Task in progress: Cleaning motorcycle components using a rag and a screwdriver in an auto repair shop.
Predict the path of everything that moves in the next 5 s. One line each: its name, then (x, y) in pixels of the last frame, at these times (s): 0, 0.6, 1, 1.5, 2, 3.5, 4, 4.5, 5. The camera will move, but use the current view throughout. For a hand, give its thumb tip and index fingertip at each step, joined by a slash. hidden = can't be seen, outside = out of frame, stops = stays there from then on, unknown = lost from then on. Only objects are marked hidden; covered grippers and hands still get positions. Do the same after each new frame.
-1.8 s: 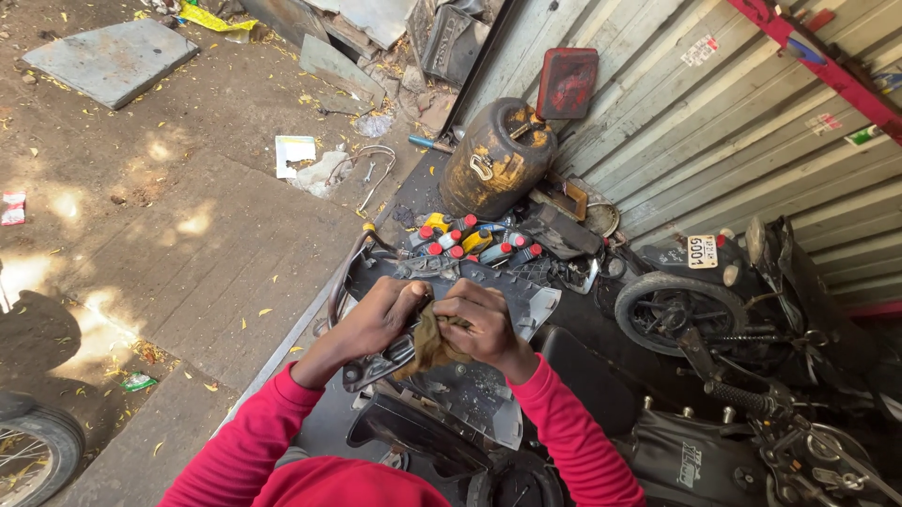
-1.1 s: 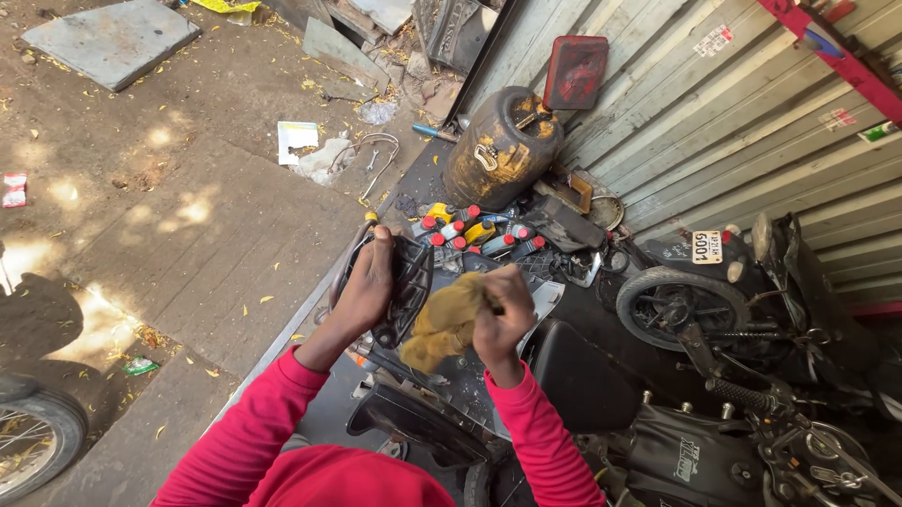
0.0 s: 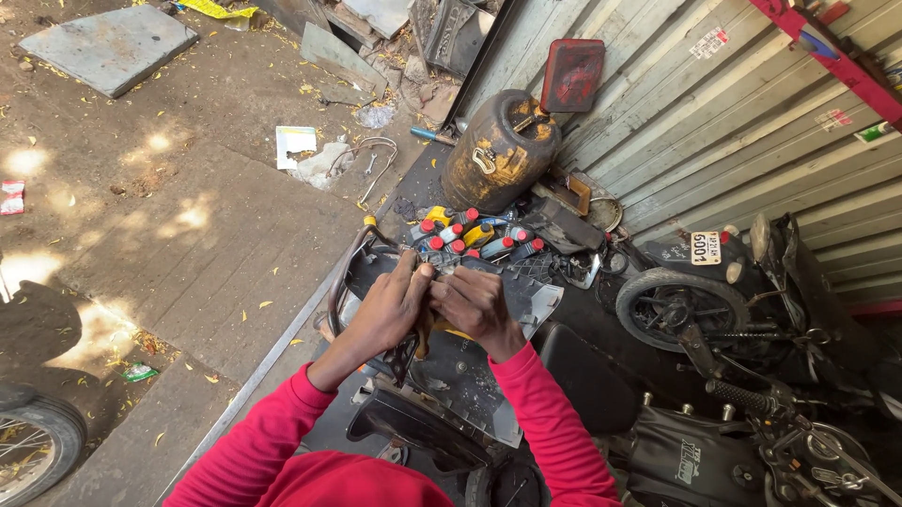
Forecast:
black plastic motorcycle part: (404, 338) (416, 284) (420, 281) (391, 246) (386, 256) (370, 245) (281, 268) (338, 308) (347, 310)
mustard yellow rag: (437, 323) (420, 347) (410, 354) (398, 328) (405, 334) (412, 316) (604, 354) (610, 357) (493, 329)
left hand: (430, 268)/(419, 270) (415, 252)/(419, 252) (412, 251)/(420, 253) (361, 216)/(387, 215) (333, 214)/(370, 209) (307, 201)/(356, 195) (258, 244)/(240, 233) (324, 290)/(317, 276) (332, 299)/(327, 282)
right hand: (424, 295)/(430, 286) (419, 288)/(419, 275) (416, 298)/(418, 292) (392, 315)/(397, 308) (428, 302)/(440, 279) (428, 285)/(426, 275) (659, 332)/(662, 328) (695, 355)/(678, 335) (511, 315)/(515, 306)

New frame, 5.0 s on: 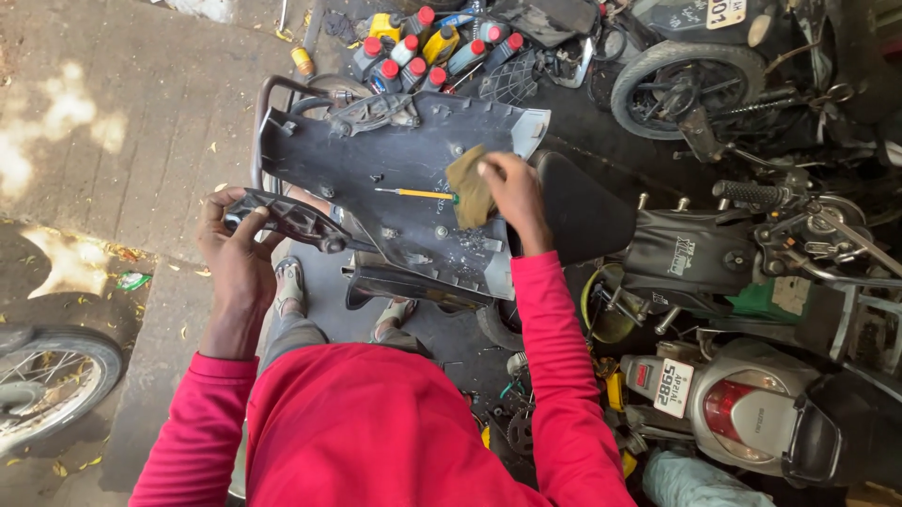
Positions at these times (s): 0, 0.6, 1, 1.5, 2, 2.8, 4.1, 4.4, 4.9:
black plastic motorcycle part: (286, 220) (364, 230) (381, 223) (364, 236) (368, 234) (415, 195) (394, 238) (662, 186) (433, 178)
left hand: (262, 212)/(245, 194) (349, 220)/(339, 198) (341, 209)/(341, 189) (336, 227)/(330, 216) (322, 212)/(330, 196) (305, 191)/(331, 189) (248, 168)/(316, 139) (207, 160)/(277, 121) (242, 171)/(280, 158)
right hand: (487, 163)/(489, 150) (413, 231)/(383, 242) (414, 235)/(410, 214) (400, 261)/(401, 229) (415, 252)/(409, 245) (449, 232)/(438, 240) (446, 241)/(435, 245) (622, 217)/(622, 198) (467, 230)/(458, 230)

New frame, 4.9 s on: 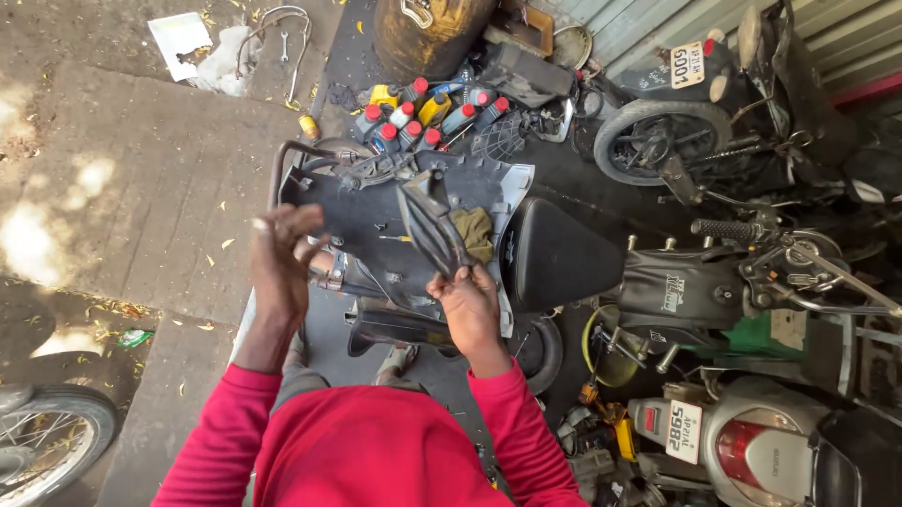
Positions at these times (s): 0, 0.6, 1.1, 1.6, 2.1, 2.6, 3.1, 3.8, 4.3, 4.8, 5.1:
black plastic motorcycle part: (431, 225) (377, 255) (316, 274) (319, 270) (322, 255) (397, 257) (468, 276) (486, 334) (496, 353) stops
mustard yellow rag: (474, 234) (474, 234) (456, 230) (571, 234) (592, 283) (614, 346) (557, 424) (531, 438) (517, 474) (514, 469) (512, 466)
left hand: (258, 221)/(292, 210) (347, 228)/(371, 225) (287, 251)/(309, 241) (294, 245)/(319, 238) (303, 237)/(329, 246) (389, 229)/(403, 232) (475, 254)/(483, 261) (494, 317)/(497, 323) (506, 336)/(509, 336) stops
right hand: (463, 272)/(455, 272) (422, 285)/(413, 283) (456, 262)/(458, 237) (599, 257)/(607, 249) (613, 309)/(630, 300) (611, 382)/(626, 366) (527, 431)/(543, 437) (485, 439)/(504, 436) (480, 471)/(495, 465) stops

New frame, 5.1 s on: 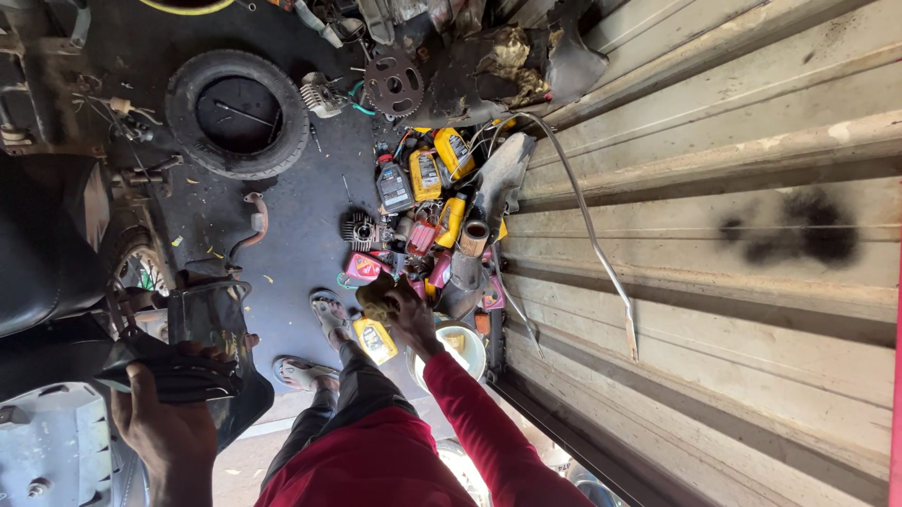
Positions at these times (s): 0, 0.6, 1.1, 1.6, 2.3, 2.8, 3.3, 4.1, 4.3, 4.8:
black plastic motorcycle part: (169, 372) (177, 371) (158, 376) (165, 365) (144, 384) (93, 467) outside outside outside outside
mustard yellow rag: (378, 297) (384, 278) (394, 287) (400, 296) hidden hidden hidden hidden hidden hidden
left hand: (131, 366)/(144, 346) (153, 360)/(161, 347) (137, 367)/(146, 363) (149, 362)/(153, 358) (126, 369)/(120, 353) (56, 467)/(84, 442) outside outside outside outside
right hand: (389, 312)/(388, 294) (392, 294)/(398, 276) (396, 298)/(408, 280) (402, 305)/(416, 287) (505, 175)/(516, 179) (496, 170)/(503, 175) (38, 492)/(88, 442) outside outside outside

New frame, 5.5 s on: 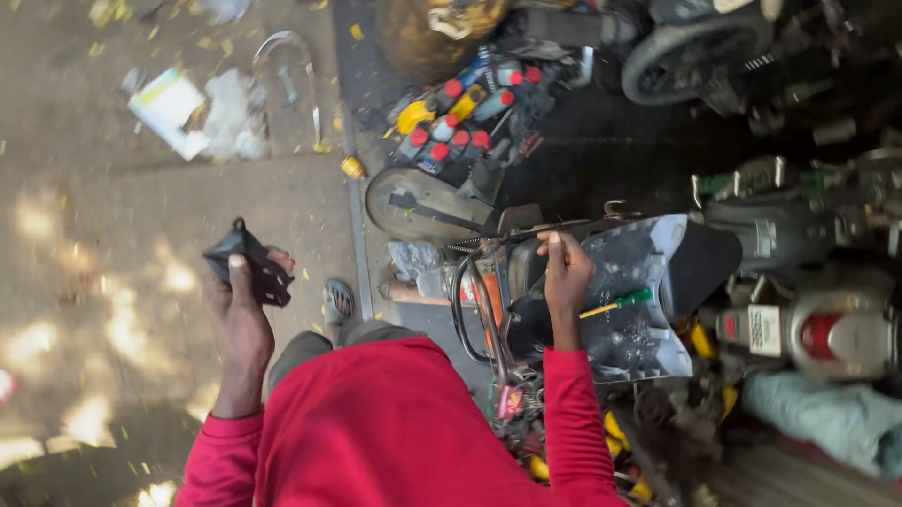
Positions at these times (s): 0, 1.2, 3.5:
black plastic motorcycle part: (251, 265) (320, 17) (631, 23)
left hand: (233, 253)/(253, 251) outside/(325, 8) (649, 2)/(642, 18)
right hand: (554, 237)/(543, 236) (491, 223)/(498, 222) (847, 31)/(829, 30)

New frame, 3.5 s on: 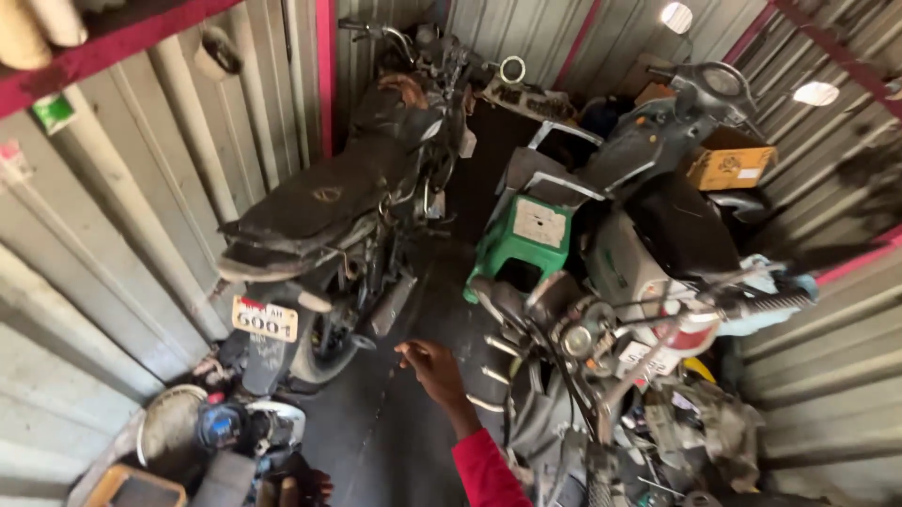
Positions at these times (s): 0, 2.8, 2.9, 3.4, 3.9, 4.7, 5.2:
black plastic motorcycle part: (293, 482) hidden hidden (359, 294) (343, 221) (359, 287) (352, 330)
orange striped cloth: (404, 90) (372, 107) (368, 105) (386, 99) (378, 132) (395, 181) (387, 225)
small beige rag: hidden (450, 10) (450, 10) (450, 10) (450, 10) (450, 10) (442, 87)
right hand: (405, 344)/(397, 345) (372, 116)/(368, 107) (372, 116)/(367, 104) (397, 93)/(384, 97) (356, 203)/(347, 184) (425, 170)/(423, 165) (441, 172)/(446, 174)

